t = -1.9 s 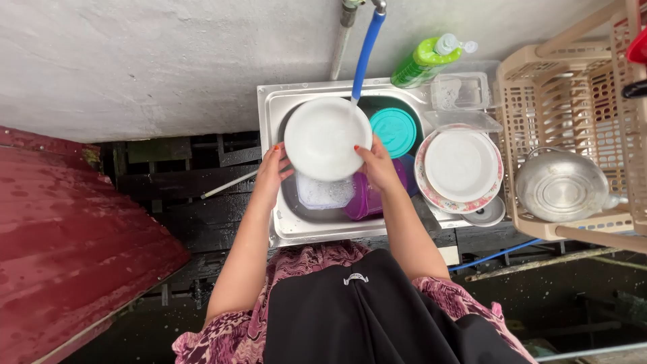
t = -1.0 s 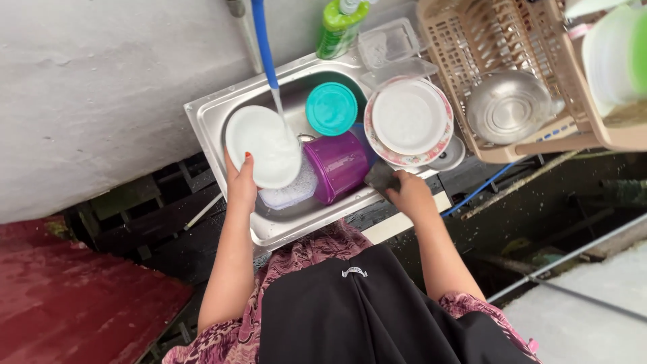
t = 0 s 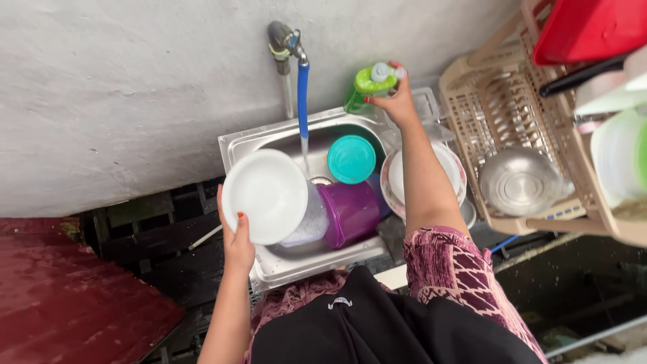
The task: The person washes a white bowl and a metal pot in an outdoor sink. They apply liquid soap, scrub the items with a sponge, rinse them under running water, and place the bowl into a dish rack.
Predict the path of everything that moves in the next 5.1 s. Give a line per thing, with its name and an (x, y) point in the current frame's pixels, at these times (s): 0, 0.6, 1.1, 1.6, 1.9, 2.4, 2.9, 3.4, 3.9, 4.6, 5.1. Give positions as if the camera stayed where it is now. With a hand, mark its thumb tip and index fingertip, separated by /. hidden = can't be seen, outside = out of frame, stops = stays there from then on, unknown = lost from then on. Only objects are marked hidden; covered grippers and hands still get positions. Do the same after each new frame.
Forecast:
white bowl: (265, 197) (258, 209) (325, 218) (327, 211) (317, 205) (299, 213) (280, 209) (274, 210) (266, 212) (264, 209) (275, 205)
green dish soap bottle: (369, 88) (391, 109) (405, 209) (406, 198) (396, 165) (375, 102) (379, 114) (380, 100) stops
left hand: (240, 213)/(220, 188) (234, 221)/(218, 193) (298, 222)/(298, 206) (293, 212)/(298, 201) (285, 210)/(291, 199) (271, 221)/(271, 212) (250, 219)/(255, 209) (245, 222)/(246, 209) (236, 226)/(238, 212) (232, 218)/(238, 206) (244, 213)/(248, 203)
right hand: (367, 99)/(389, 63) (382, 119)/(399, 93) (394, 218)/(373, 188) (393, 207)/(376, 176) (390, 176)/(381, 141) (369, 104)/(389, 83) (372, 118)/(391, 95) (371, 107)/(394, 89) (372, 105)/(406, 84) (391, 232)/(396, 234) (383, 256)/(396, 254)

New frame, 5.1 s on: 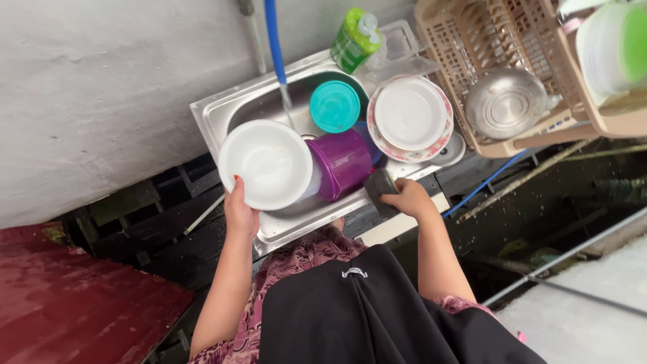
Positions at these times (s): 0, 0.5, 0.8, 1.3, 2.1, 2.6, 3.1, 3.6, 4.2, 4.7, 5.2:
white bowl: (265, 165) (250, 173) (240, 161) (254, 148) (244, 159) (241, 160) (236, 159) (238, 154) (247, 157) (236, 154) (252, 155)
dark scouring sponge: (382, 191) (268, 121) (243, 167) (272, 143) (212, 172) (205, 166) (212, 168) (235, 161) (276, 147) (254, 165) (267, 149)
left hand: (234, 177)/(237, 167) (227, 186)/(218, 174) (218, 170)/(203, 162) (233, 150)/(221, 140) (213, 174)/(212, 162) (212, 177)/(210, 164) (205, 172)/(208, 152) (217, 166)/(215, 149) (217, 166)/(221, 156) (206, 166)/(211, 147) (234, 180)/(233, 171)
right hand: (382, 199)/(394, 196) (278, 96)/(275, 106) (247, 178)/(243, 163) (271, 145)/(275, 137) (228, 181)/(214, 160) (205, 180)/(201, 148) (226, 164)/(215, 140) (235, 161)/(232, 143) (269, 152)/(278, 138) (252, 169)/(250, 153) (262, 153)/(267, 140)

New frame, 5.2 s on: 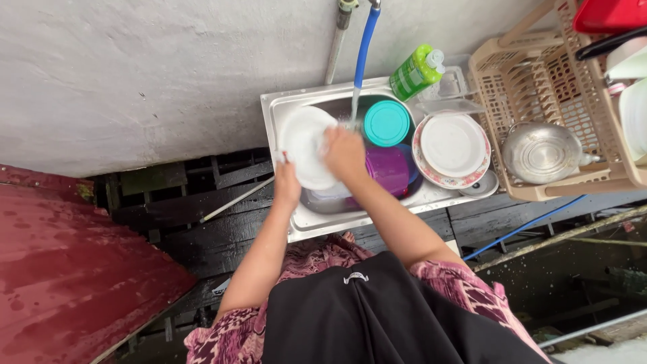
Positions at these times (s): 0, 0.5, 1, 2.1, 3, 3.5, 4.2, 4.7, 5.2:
white bowl: (311, 148) (313, 148) (326, 143) (322, 136) (321, 136) (292, 105) (312, 132) (329, 153) (316, 141)
dark scouring sponge: (327, 145) (327, 138) (330, 114) (364, 132) (322, 120) (321, 153) (316, 153) (335, 121) (343, 152)
left hand: (290, 165)/(290, 158) (292, 160)/(290, 149) (308, 157)/(308, 142) (284, 116)/(290, 120) (298, 138)/(303, 135) (266, 127)/(272, 121) (265, 139)/(280, 135) (297, 137)/(310, 142) (269, 149)/(286, 145)
right hand: (322, 147)/(329, 137) (325, 140)/(330, 129) (331, 126)/(344, 99) (355, 109)/(341, 113) (316, 123)/(324, 103) (311, 156)/(316, 148) (306, 179)/(308, 161) (321, 127)/(325, 114) (351, 148)/(356, 129)

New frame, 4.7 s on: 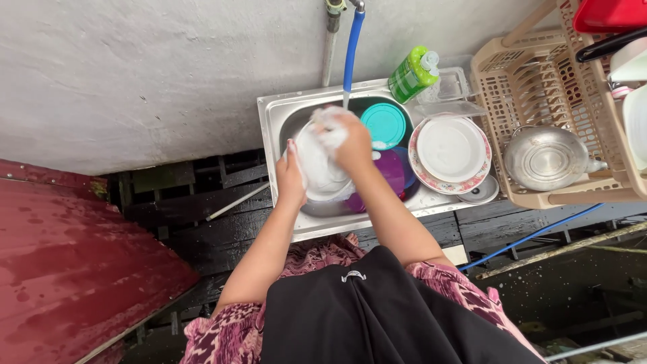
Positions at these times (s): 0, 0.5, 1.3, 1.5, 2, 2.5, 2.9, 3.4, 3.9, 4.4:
white bowl: (323, 159) (311, 146) (313, 153) (313, 151) (334, 165) (308, 148) (325, 142) (345, 150) (341, 143) (340, 148)
dark scouring sponge: (328, 127) (336, 158) (319, 189) (308, 187) (304, 153) (401, 188) (417, 200) (427, 196) stops
left hand: (291, 143)/(305, 147) (262, 155)/(282, 150) (280, 138)/(298, 130) (289, 162)/(290, 159) (307, 174)/(312, 164) (289, 149)/(276, 145) (304, 143)/(285, 142) (328, 142)/(315, 134) (349, 122)/(334, 110) (328, 128)/(317, 123)
right hand: (314, 133)/(318, 120) (344, 154)/(351, 135) (319, 198)/(313, 182) (312, 188)/(317, 173) (301, 164)/(308, 146) (379, 190)/(398, 182) (416, 204)/(437, 200) (373, 149)/(379, 137) (361, 142)/(368, 130) (367, 141)/(363, 140)

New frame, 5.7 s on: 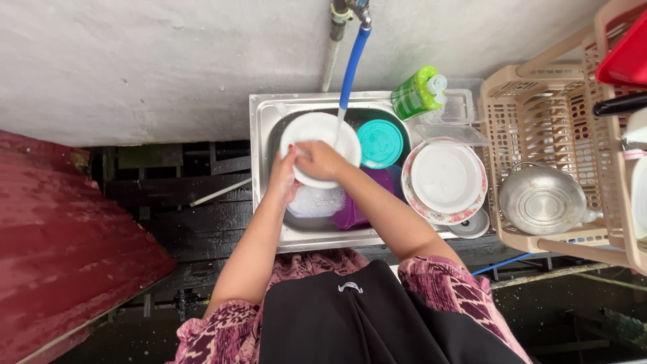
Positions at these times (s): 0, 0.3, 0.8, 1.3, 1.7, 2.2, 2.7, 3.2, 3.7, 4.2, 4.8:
white bowl: (320, 150) (327, 151) (327, 144) (335, 148) (329, 141) (300, 142) (313, 148) (336, 152) (334, 154) (309, 145) (332, 154)
left hand: (295, 147)/(291, 144) (301, 145)/(299, 142) (331, 133)/(326, 116) (362, 141)/(373, 129) (304, 111)/(305, 118) (261, 127)/(272, 136) (279, 132)/(288, 137) (346, 132)/(337, 119) (353, 140)/(363, 131) (305, 108)/(296, 118) (310, 170)/(295, 151)
right hand: (297, 160)/(291, 154) (311, 154)/(310, 133) (346, 136)/(335, 146) (364, 136)/(353, 141) (362, 121)/(362, 120) (298, 84)/(296, 84) (318, 134)/(307, 119) (363, 136)/(351, 140) (360, 137)/(352, 143) (346, 132)/(328, 138) (354, 160)/(364, 126)

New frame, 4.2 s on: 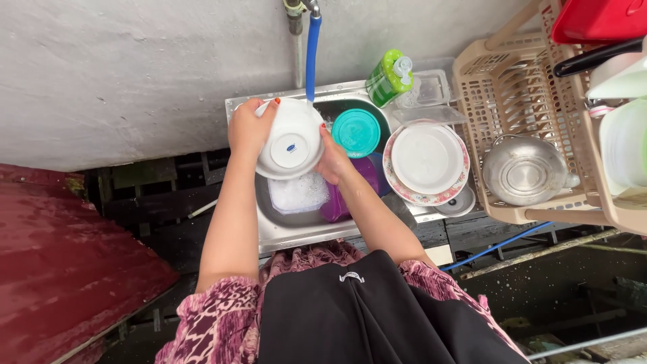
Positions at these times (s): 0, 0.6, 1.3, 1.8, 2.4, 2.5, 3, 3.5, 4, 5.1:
white bowl: (286, 139) (310, 146) (303, 148) (323, 138) (323, 149) (328, 154) (337, 137) (344, 138) (276, 129) (310, 143)
left hand: (276, 102)/(269, 113) (289, 163)/(273, 146) (273, 144)/(264, 128) (286, 129)/(293, 127) (293, 152)/(286, 137) (300, 153)/(291, 136) (297, 119)/(309, 124) (321, 125)/(317, 112) (246, 143)/(244, 109) (288, 139)/(280, 135)
right hand: (320, 122)/(306, 131) (332, 149)/(339, 115) (327, 158)/(328, 137) (347, 142)/(357, 129) (352, 156)/(356, 139) (358, 150)/(360, 135) (360, 139)/(366, 116) (375, 132)/(382, 124) (297, 102)/(284, 107) (335, 147)/(340, 125)

